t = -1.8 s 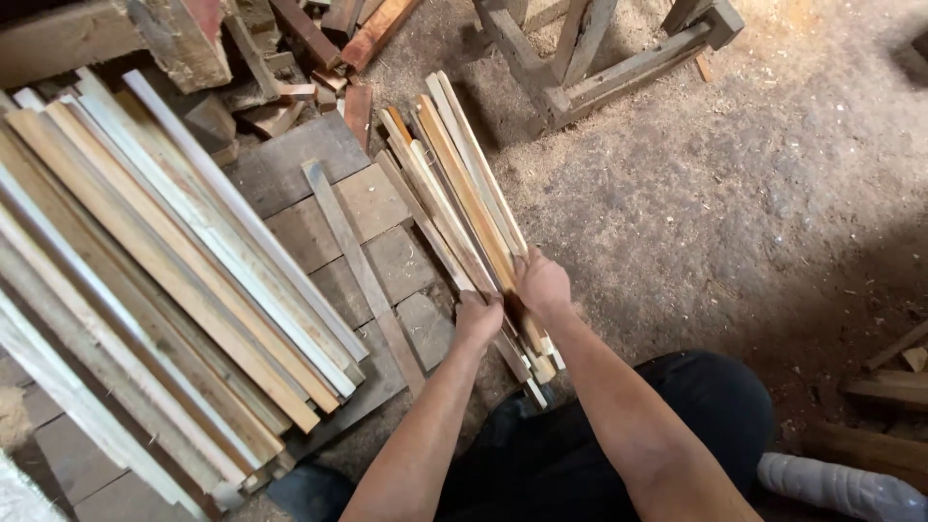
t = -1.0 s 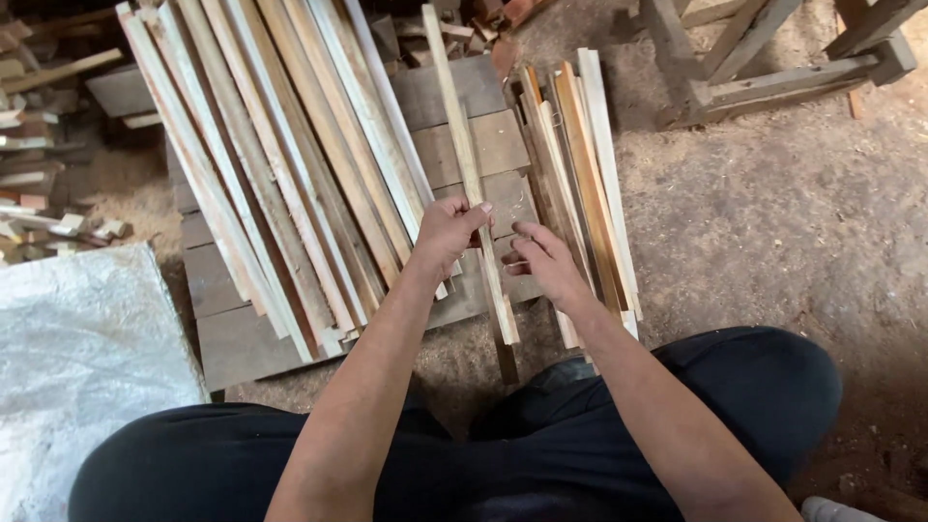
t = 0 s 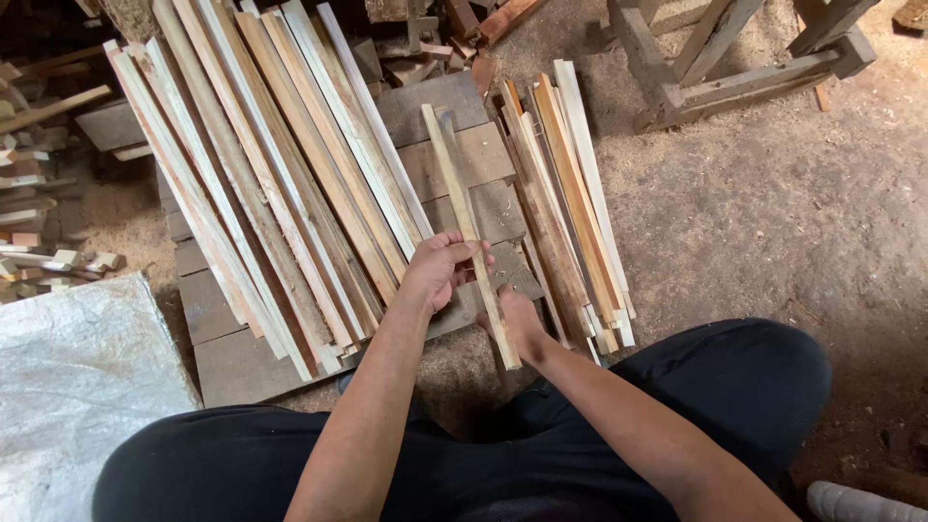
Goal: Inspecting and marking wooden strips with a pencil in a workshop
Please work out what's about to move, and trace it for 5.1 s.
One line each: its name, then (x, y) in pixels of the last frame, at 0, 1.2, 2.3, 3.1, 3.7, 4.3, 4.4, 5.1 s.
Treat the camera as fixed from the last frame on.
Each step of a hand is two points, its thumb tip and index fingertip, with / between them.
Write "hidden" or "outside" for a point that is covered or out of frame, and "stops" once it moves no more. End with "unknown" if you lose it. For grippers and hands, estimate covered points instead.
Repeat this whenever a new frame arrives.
flat gray-brown wooden template with end stop: (481, 235) (524, 151) (467, 100) (368, 153) (367, 157) (337, 133) (345, 122) (320, 104)
pale yellowish wooden strip: (470, 236) (473, 182) (284, 143) (376, 147) (375, 148) (344, 122) (352, 111) (328, 90)
dark green pencil: hidden (545, 254) (541, 239) (523, 254) (522, 257) (537, 254) (539, 251) (531, 232)
left hand: (476, 241)/(471, 238) (486, 214)/(466, 198) (392, 162)/(401, 171) (480, 234)/(474, 211) (470, 231)/(464, 209) (477, 223)/(467, 195) (490, 229)/(482, 203) (498, 233)/(487, 206)
right hand: (473, 320)/(496, 307) (523, 238)/(540, 222) (505, 246)/(526, 216) (497, 271)/(505, 242) (498, 272)/(504, 247) (517, 249)/(515, 242) (518, 249)/(517, 239) (521, 223)/(506, 220)

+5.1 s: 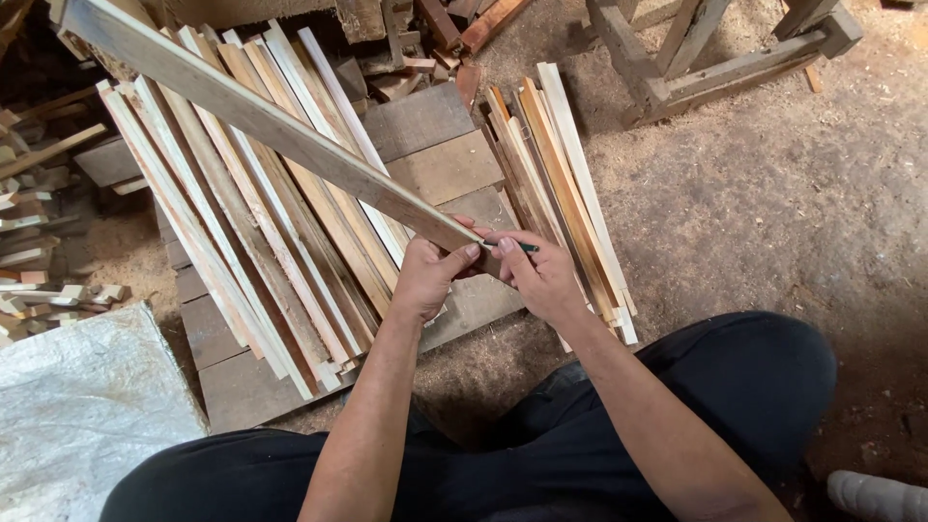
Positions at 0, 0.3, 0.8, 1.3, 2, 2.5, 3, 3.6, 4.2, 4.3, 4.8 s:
flat gray-brown wooden template with end stop: (297, 142) (248, 170) (294, 137) (263, 156) (375, 137) (333, 139) (347, 167) (497, 242) (493, 237) (505, 242) (388, 189)
pale yellowish wooden strip: (303, 129) (253, 154) (302, 122) (271, 141) (387, 125) (342, 126) (352, 153) (511, 232) (501, 215) (522, 244) (393, 179)
dark green pencil: (512, 245) (538, 244) (509, 243) (518, 248) (504, 225) (510, 244) (524, 270) (528, 177) (532, 198) (526, 161) (528, 270)
left hand: (481, 249)/(469, 223) (430, 225)/(415, 200) (498, 268)/(487, 240) (468, 244)/(457, 217) (503, 275)/(496, 255) (488, 251)/(477, 221) (485, 253)/(477, 227) (519, 288)/(514, 260) (521, 290)/(516, 271) (528, 293)/(528, 274) (466, 244)/(451, 225)
right hand: (501, 237)/(487, 235) (529, 245)/(521, 248) (498, 238)/(483, 235) (489, 255)/(499, 225) (489, 206)/(464, 211) (500, 223)/(481, 236) (501, 278)/(506, 257) (518, 165)/(493, 149) (513, 179)/(484, 187) (510, 139)/(480, 138) (519, 262)/(506, 264)

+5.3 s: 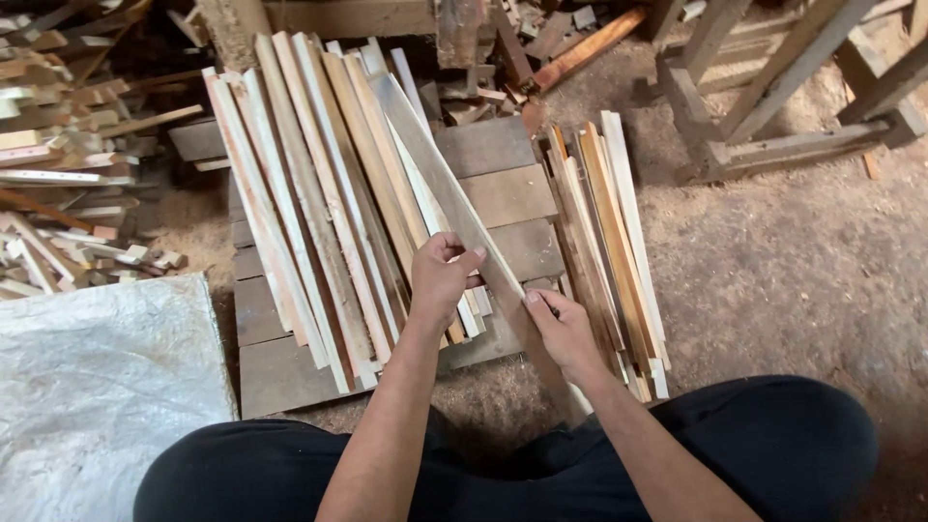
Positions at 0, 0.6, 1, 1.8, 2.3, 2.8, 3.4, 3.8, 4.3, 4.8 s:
flat gray-brown wooden template with end stop: (476, 249) (381, 242) (394, 239) (599, 216) (576, 244) (613, 193) (494, 170) (453, 199) (448, 198) (442, 192)
pale yellowish wooden strip: (487, 244) (420, 200) (419, 191) hidden hidden hidden hidden hidden hidden hidden
white wooden strip: hidden hidden hidden hidden (577, 268) (573, 219) (455, 184) (442, 203) (458, 189) (452, 180)
dark green pencil: (551, 309) (446, 259) (455, 264) hidden hidden hidden (593, 316) (576, 325) (576, 322) (595, 310)
left hand: (478, 252)/(466, 245) (384, 241)/(379, 232) (396, 238)/(391, 231) (588, 303)/(582, 297) (562, 301)/(562, 301) (573, 251)/(577, 248) (548, 302)/(546, 270) (549, 309)/(552, 285) (537, 293)/(542, 268) (547, 289)/(541, 260)
right hand: (528, 296)/(519, 294) (440, 250)/(437, 249) (440, 258)/(444, 252) (601, 291)/(619, 279) (592, 306)/(603, 295) (586, 319)/(606, 297) (561, 339)/(582, 300) (551, 341)/(561, 303) (553, 338)/(561, 301) (557, 331)/(586, 284)

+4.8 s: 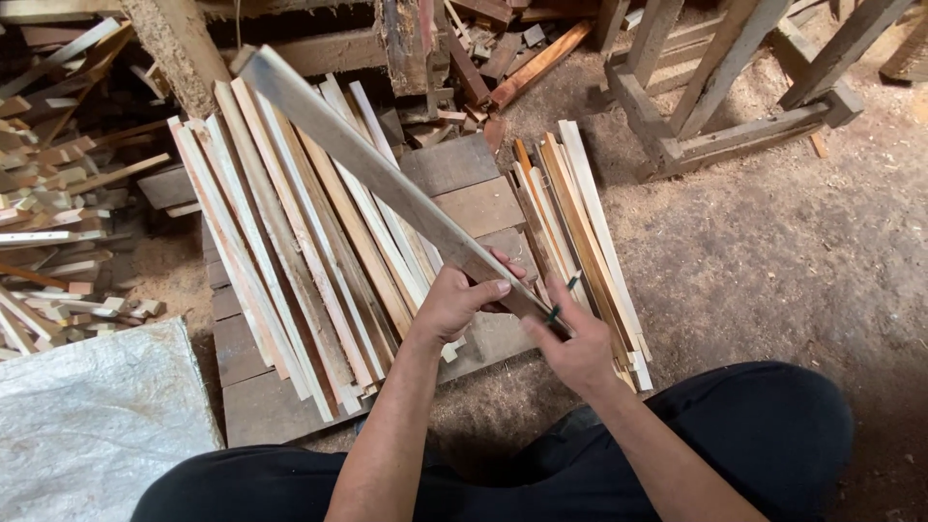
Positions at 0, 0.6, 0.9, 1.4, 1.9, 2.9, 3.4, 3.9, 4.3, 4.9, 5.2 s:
flat gray-brown wooden template with end stop: (403, 200) (357, 183) (352, 177) (331, 197) (343, 182) (505, 259) (510, 261) (486, 250) (388, 207) (405, 244) (360, 290)
white wooden strip: (412, 188) (368, 167) (365, 162) (341, 181) (356, 166) (520, 252) (521, 240) (497, 235) (398, 195) (458, 240) (383, 240)
dark green pencil: (561, 300) (556, 282) (530, 266) (599, 277) (534, 272) (551, 215) (545, 203) (540, 231) (549, 285) (527, 301) (442, 292)
left hand: (513, 285)/(506, 258) (511, 281)/(504, 250) (510, 297)/(503, 269) (465, 250)/(452, 222) (507, 287)/(501, 257) (547, 321)/(543, 298) (547, 321)/(544, 300) (534, 307)/(538, 286) (474, 259)/(464, 229) (421, 244)/(408, 230) (344, 250)/(343, 251)
right hand: (527, 325)/(550, 277) (544, 275)/(526, 278) (521, 261)/(503, 256) (592, 270)/(574, 266) (520, 267)/(504, 262) (537, 199)/(512, 187) (527, 183)/(502, 188) (522, 215)/(501, 228) (542, 276)/(527, 280) (506, 294)/(500, 292) (424, 286)/(423, 284)

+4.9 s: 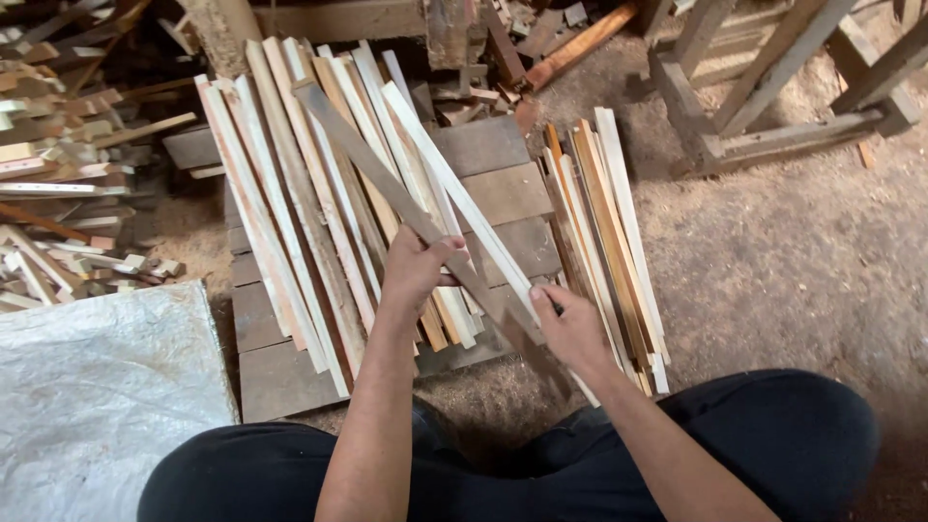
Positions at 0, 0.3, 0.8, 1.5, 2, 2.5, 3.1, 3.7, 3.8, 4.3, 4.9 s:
flat gray-brown wooden template with end stop: (432, 239) (384, 283) (374, 255) (558, 210) (624, 243) (641, 203) (535, 156) (464, 198) (456, 204) (458, 208) (453, 213)
white wooden strip: (489, 239) (412, 235) (396, 211) hidden hidden hidden hidden hidden hidden hidden hidden
orange-brown wooden strip: hidden hidden hidden hidden (602, 230) (592, 175) (429, 196) (459, 205) stops
dark green pencil: (552, 304) (466, 290) (447, 283) hidden hidden (645, 280) (588, 304) (566, 302) (565, 305) (566, 304) (579, 308)
left hand: (448, 240)/(436, 224) (371, 242)/(369, 242) (363, 234)/(361, 225) (545, 270)/(541, 264) (572, 293)/(567, 287) (567, 262)/(557, 251) (491, 259)/(487, 227) (541, 293)/(533, 253) (543, 291)/(535, 254) (539, 289)/(530, 255) (547, 303)/(549, 266)
right hand: (532, 297)/(525, 293) (448, 282)/(446, 280) (435, 284)/(428, 269) (560, 281)/(577, 268) (615, 293)/(634, 279) (597, 279)/(636, 266) (544, 309)/(575, 281) (530, 319)/(547, 286) (535, 319)/(548, 290) (538, 318)/(550, 288) (557, 320)/(562, 297)

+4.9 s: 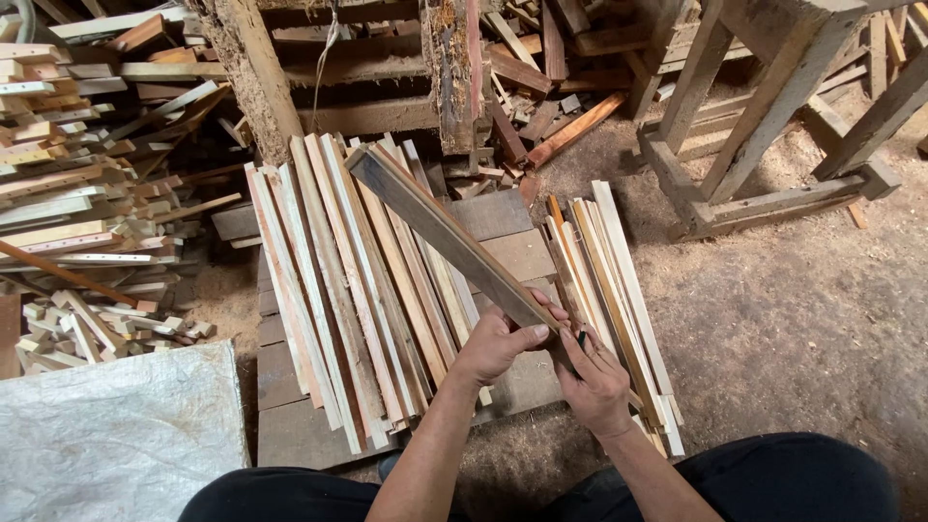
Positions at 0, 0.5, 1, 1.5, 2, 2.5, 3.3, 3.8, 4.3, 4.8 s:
flat gray-brown wooden template with end stop: (461, 254) (574, 204) (502, 254) (453, 259) (509, 208) (493, 236) (498, 290) (492, 289) (472, 279) (412, 243)
orange-brown wooden strip: (471, 244) (495, 255) (458, 306) (467, 295) (540, 334) (507, 313) (502, 290) (498, 281) (478, 268) (418, 232)
dark green pencil: (581, 344) (596, 351) (566, 357) (558, 354) (573, 342) (560, 349) (574, 346) (575, 346) (579, 343) (586, 353)
left hand: (546, 334)/(548, 301) (548, 314)/(549, 304) (351, 224)/(383, 229) (427, 258)/(443, 260) (536, 328)/(543, 310) (502, 285)/(500, 293) (520, 310)/(514, 283) (512, 300)/(504, 276) (496, 289)/(489, 266) (469, 274)/(458, 248)
right hand: (561, 356)/(564, 332) (570, 350)/(591, 309) (547, 366)/(560, 329) (529, 366)/(544, 339) (536, 345)/(554, 313) (532, 352)/(544, 321) (548, 353)/(561, 329) (550, 351)/(560, 329) (552, 345)/(563, 325) (555, 344)/(564, 340)

